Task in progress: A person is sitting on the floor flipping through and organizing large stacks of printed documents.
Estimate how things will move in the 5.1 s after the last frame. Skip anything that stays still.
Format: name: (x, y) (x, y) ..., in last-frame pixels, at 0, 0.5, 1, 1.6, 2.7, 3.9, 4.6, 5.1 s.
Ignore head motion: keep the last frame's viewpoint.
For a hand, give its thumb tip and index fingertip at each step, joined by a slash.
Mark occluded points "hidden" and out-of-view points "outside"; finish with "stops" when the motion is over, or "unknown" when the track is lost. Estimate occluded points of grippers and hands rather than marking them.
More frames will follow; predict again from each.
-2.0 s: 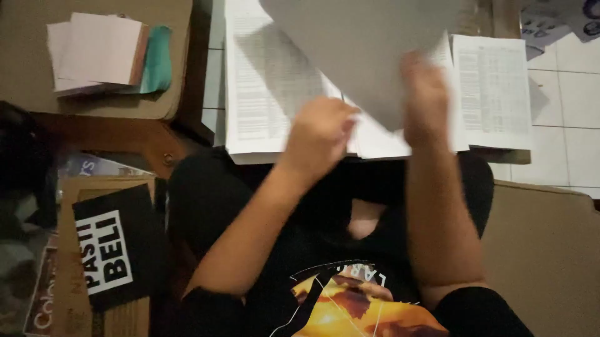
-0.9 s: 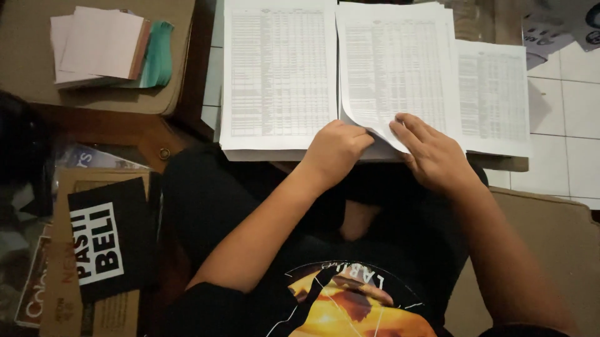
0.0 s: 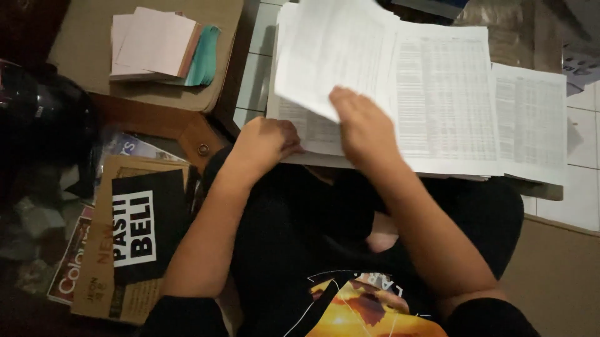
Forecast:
bundle of printed sheets: (336, 54) (334, 68) (503, 75) (447, 95) (357, 40) (549, 58) (446, 97) (484, 59)
left hand: (299, 149)/(294, 143) (310, 117)/(318, 110) (405, 166)/(393, 173) (397, 171)/(392, 161) (302, 148)/(292, 139) (415, 165)/(402, 155) (409, 157)/(403, 162) (303, 150)/(297, 135)
right hand: (343, 110)/(333, 96) (344, 128)/(335, 114) (535, 119)/(535, 91) (460, 162)/(438, 142) (371, 74)/(359, 70) (591, 80)/(586, 52) (448, 174)/(433, 145) (496, 90)/(495, 116)

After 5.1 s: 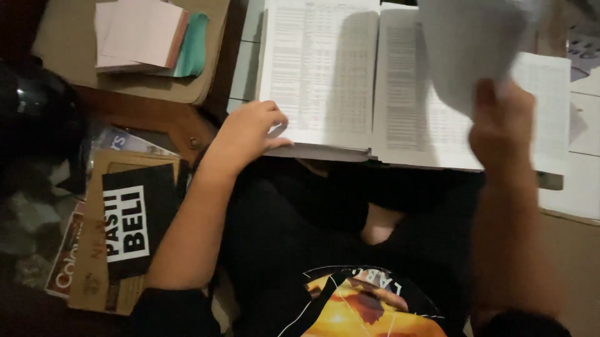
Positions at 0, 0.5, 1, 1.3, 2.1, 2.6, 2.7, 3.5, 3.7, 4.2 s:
bundle of printed sheets: (473, 47) (312, 65) (356, 43) (564, 49) (456, 63) (317, 60) (311, 60) (515, 53) (465, 65) (439, 85)
left hand: (290, 145)/(283, 129) (272, 140)/(269, 139) (315, 92)/(319, 89) (407, 171)/(392, 161) (308, 129)/(301, 115) (274, 143)/(271, 143) (272, 144)/(269, 144) (409, 153)/(403, 144) (404, 168)/(395, 154) (415, 145)/(412, 149)
right hand: (485, 80)/(485, 108) (314, 127)/(305, 116) (379, 77)/(383, 82) (568, 85)/(559, 85) (488, 104)/(488, 119) (324, 121)/(310, 111) (320, 124)/(306, 116) (572, 74)/(579, 65) (478, 114)/(469, 93) (424, 166)/(422, 137)

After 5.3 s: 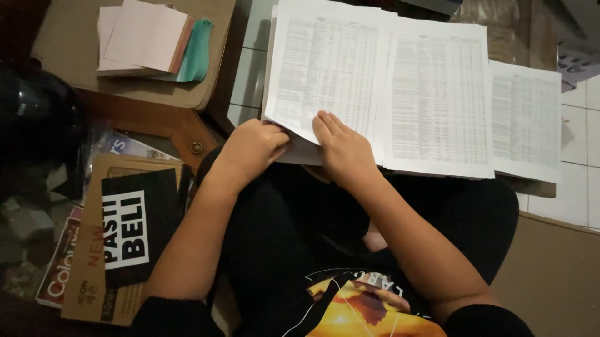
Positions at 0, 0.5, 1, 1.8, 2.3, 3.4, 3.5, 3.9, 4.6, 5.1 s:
bundle of printed sheets: (330, 75) (421, 53) (444, 93) (407, 40) (328, 76) (447, 100) (449, 101) (473, 54) (325, 66) (461, 40)
left hand: (285, 146)/(284, 145) (382, 144)/(381, 140) (390, 162)/(379, 169) (289, 150)/(285, 137) (293, 134)/(288, 134) (406, 153)/(398, 160) (417, 153)/(411, 157) (299, 146)/(292, 132) (289, 110)/(289, 108) (334, 35)/(330, 41)
right hand: (321, 140)/(314, 122) (461, 72)/(459, 75) (449, 164)/(431, 138) (427, 82)/(413, 67) (307, 142)/(316, 117) (441, 172)/(432, 149) (441, 166)/(436, 149) (494, 110)/(482, 91) (340, 135)/(323, 113) (538, 100)/(545, 83)

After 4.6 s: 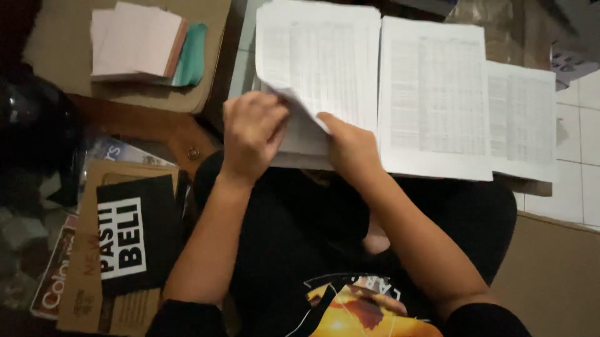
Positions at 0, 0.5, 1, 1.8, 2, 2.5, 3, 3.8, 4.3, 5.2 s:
bundle of printed sheets: (321, 70) (456, 44) (451, 73) (440, 102) (434, 95) (429, 110) (423, 92) (422, 91) (428, 43) (494, 74)
left hand: (285, 116)/(284, 113) (329, 41)/(325, 47) (344, 68)/(344, 55) (341, 68)/(316, 20) (332, 72)/(332, 48) (329, 70)/(335, 69) (318, 61)/(316, 36) (358, 112)/(363, 76) (350, 74)/(337, 36) (399, 112)/(404, 89)
right hand: (337, 139)/(320, 117) (532, 103)/(540, 86) (501, 116)/(523, 92) (539, 116)/outside (518, 123)/(542, 81) (517, 128)/(512, 128) (501, 137)/(503, 121) (409, 255)/(415, 181) (450, 92)/(443, 97) (490, 156)/(498, 145)

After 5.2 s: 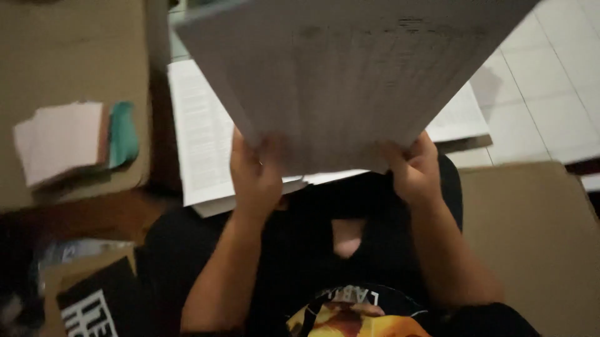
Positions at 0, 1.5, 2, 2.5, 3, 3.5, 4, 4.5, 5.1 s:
bundle of printed sheets: (347, 75) (468, 82) (440, 83) (440, 83) (441, 84) (439, 81) stops
left hand: (272, 137)/(268, 117) (438, 152)/(407, 114) (420, 119)/(401, 116) (422, 118)/(416, 112) (424, 119)/(412, 112) (424, 119)/(397, 116) (429, 120)/(399, 115) (418, 149)/(406, 107) (410, 148)/(409, 108)
right hand: (388, 141)/(392, 129) (495, 97)/(489, 89) (470, 101)/(467, 97) (470, 101)/(465, 97) (471, 101)/(465, 98) (504, 90)/(499, 90) (482, 111)/(465, 106) (472, 122)/(478, 102) (475, 132)/(478, 102)

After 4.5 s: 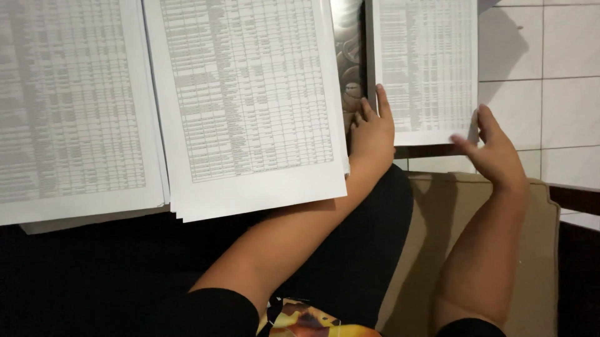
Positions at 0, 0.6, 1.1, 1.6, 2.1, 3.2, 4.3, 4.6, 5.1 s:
bundle of printed sheets: (428, 62) (426, 62) (425, 61) (415, 75) stops
thin set of printed sheets: (249, 86) (249, 86) (249, 86) (249, 86) (253, 76) (265, 63) (86, 86) (201, 24) (264, 56)
left hand: (382, 146)/(379, 89) (373, 144)/(383, 90) (385, 144)/(378, 89) (287, 215)/(289, 220) (212, 202)/(207, 194) (48, 208)/(33, 195) outside (128, 195)/(120, 183) (228, 196)/(216, 176)
right hand: (453, 136)/(474, 104) (455, 146)/(474, 103) (447, 149)/(486, 97) (337, 204)/(335, 195) (256, 205)/(262, 184) (274, 170)/(279, 166) (87, 196)/(53, 157) (212, 100)/(225, 105) (267, 189)/(217, 165)

